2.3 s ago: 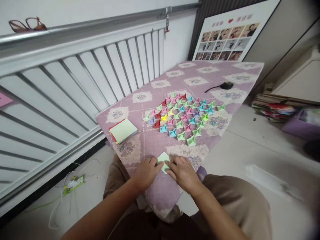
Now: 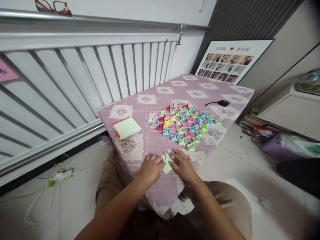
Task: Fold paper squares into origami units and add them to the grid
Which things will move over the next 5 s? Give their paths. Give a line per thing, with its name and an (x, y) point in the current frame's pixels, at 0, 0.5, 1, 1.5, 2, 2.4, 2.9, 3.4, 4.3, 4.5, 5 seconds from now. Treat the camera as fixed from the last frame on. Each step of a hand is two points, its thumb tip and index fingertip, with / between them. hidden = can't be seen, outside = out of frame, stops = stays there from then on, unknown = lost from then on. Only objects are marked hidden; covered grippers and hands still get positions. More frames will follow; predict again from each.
left hand: (164, 167)/(165, 166) (163, 168)/(168, 166) (163, 167)/(166, 160) (164, 166)/(168, 164) (163, 168)/(168, 166) (162, 172)/(168, 169) (163, 175)/(167, 171) (162, 177)/(168, 172) (157, 176)/(166, 171) (157, 171)/(162, 163) (161, 163)/(159, 157)
right hand: (171, 161)/(170, 160) (171, 161)/(170, 156) (171, 161)/(171, 164) (172, 166)/(169, 165) (174, 168)/(168, 164) (176, 169)/(170, 165) (167, 176)/(165, 166) (167, 178)/(168, 165) (170, 164)/(174, 166) (170, 164)/(174, 162) (170, 164)/(174, 160)

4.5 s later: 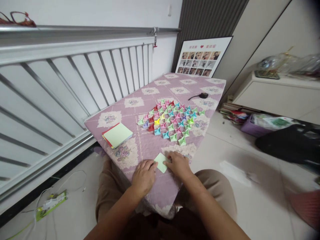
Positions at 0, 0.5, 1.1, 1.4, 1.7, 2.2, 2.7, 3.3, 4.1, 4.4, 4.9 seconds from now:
pale green folded origami paper: (161, 162) (161, 162) (161, 161) (161, 161) (162, 161) (160, 161) (154, 159) (153, 169) stops
left hand: (154, 172)/(158, 163) (156, 163)/(154, 157) (156, 164)/(154, 158) (157, 164)/(155, 157) (156, 164)/(156, 161) (155, 163)/(157, 159) (149, 159)/(150, 160) (150, 175)/(150, 176) (148, 171)/(146, 175) (147, 170)/(145, 173) (148, 170)/(145, 172)
right hand: (166, 162)/(168, 159) (166, 162)/(168, 157) (166, 162)/(168, 158) (166, 162)/(168, 157) (166, 162)/(167, 156) (163, 161)/(162, 160) (158, 158)/(156, 159) (158, 173)/(156, 173) (158, 167)/(161, 170) stops

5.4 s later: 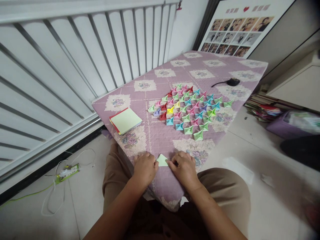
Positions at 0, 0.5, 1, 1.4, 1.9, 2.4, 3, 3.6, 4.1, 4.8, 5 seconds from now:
left hand: (156, 162)/(153, 163) (157, 162)/(153, 163) (156, 163)/(153, 164) (155, 164)/(154, 163) (156, 172)/(159, 167) (156, 169)/(162, 162) (153, 160)/(159, 153) (156, 173)/(159, 165) (153, 175)/(156, 165) (154, 170)/(154, 167) (155, 167)/(155, 164)
right hand: (168, 160)/(173, 164) (173, 160)/(173, 160) (164, 169)/(160, 164) (163, 172)/(157, 164) (165, 171)/(159, 164) (167, 172)/(162, 164) (167, 172)/(163, 165) (169, 172)/(166, 164) (176, 169)/(173, 163) (164, 165)/(160, 162) (163, 165)/(160, 162)

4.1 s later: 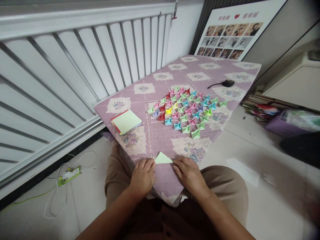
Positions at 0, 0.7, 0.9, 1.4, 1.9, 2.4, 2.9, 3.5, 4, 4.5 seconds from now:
pale green folded origami paper: (162, 159) (158, 159) (158, 159) (160, 156) (162, 152) (162, 154) (163, 157) (162, 158) (161, 160) (161, 166)
left hand: (153, 172)/(156, 163) (154, 167)/(154, 164) (154, 164)/(155, 162) (156, 161)/(156, 163) (161, 160)/(158, 156) (162, 163)/(161, 157) (157, 158)/(159, 155) (156, 161)/(158, 154) (155, 162)/(161, 152) (155, 167)/(162, 162)
right hand: (175, 165)/(172, 161) (163, 162)/(160, 159) (162, 162)/(160, 159) (164, 159)/(164, 162) (167, 153)/(166, 155) (166, 157)/(166, 161) (165, 158)/(167, 163) (167, 160)/(164, 157) (168, 161)/(163, 158) (166, 166)/(165, 165)

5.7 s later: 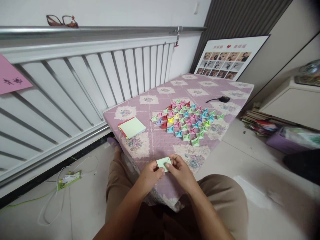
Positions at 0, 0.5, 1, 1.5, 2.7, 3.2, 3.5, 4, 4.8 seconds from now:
pale green folded origami paper: (164, 164) (164, 166) (163, 168) (162, 176) (160, 166) (161, 165) (166, 166) (164, 171) (165, 172)
left hand: (163, 169)/(165, 166) (162, 171)/(164, 173) (160, 172)/(160, 176) (159, 177)/(157, 182) (159, 172)/(160, 175) (160, 171)/(162, 174) (167, 172)/(168, 175) (159, 173)/(162, 171) (162, 176)/(164, 175)
right hand: (166, 163)/(167, 159) (167, 160)/(168, 166) (167, 159)/(169, 166) (160, 168)/(161, 174) (164, 163)/(165, 166) (170, 170)/(168, 165) (171, 173)/(167, 167) (170, 174)/(165, 170) (171, 178)/(166, 172)

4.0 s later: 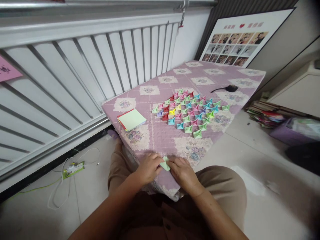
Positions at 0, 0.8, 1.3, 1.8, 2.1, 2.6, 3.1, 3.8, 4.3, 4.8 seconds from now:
left hand: (159, 166)/(163, 163) (162, 168)/(165, 167) (162, 168)/(164, 168) (165, 171)/(165, 166) (165, 170)/(165, 166) (163, 165)/(162, 167) (162, 164)/(161, 166) (162, 164)/(161, 167) (162, 166)/(164, 166) (162, 167)/(167, 167)
right hand: (170, 167)/(166, 163) (171, 170)/(167, 165) (171, 170)/(167, 165) (171, 168)/(168, 164) (170, 166)/(168, 164) (170, 165)/(171, 165) (171, 164)/(172, 165) (171, 164)/(170, 162) (171, 166)/(169, 167) (172, 166)/(170, 166)

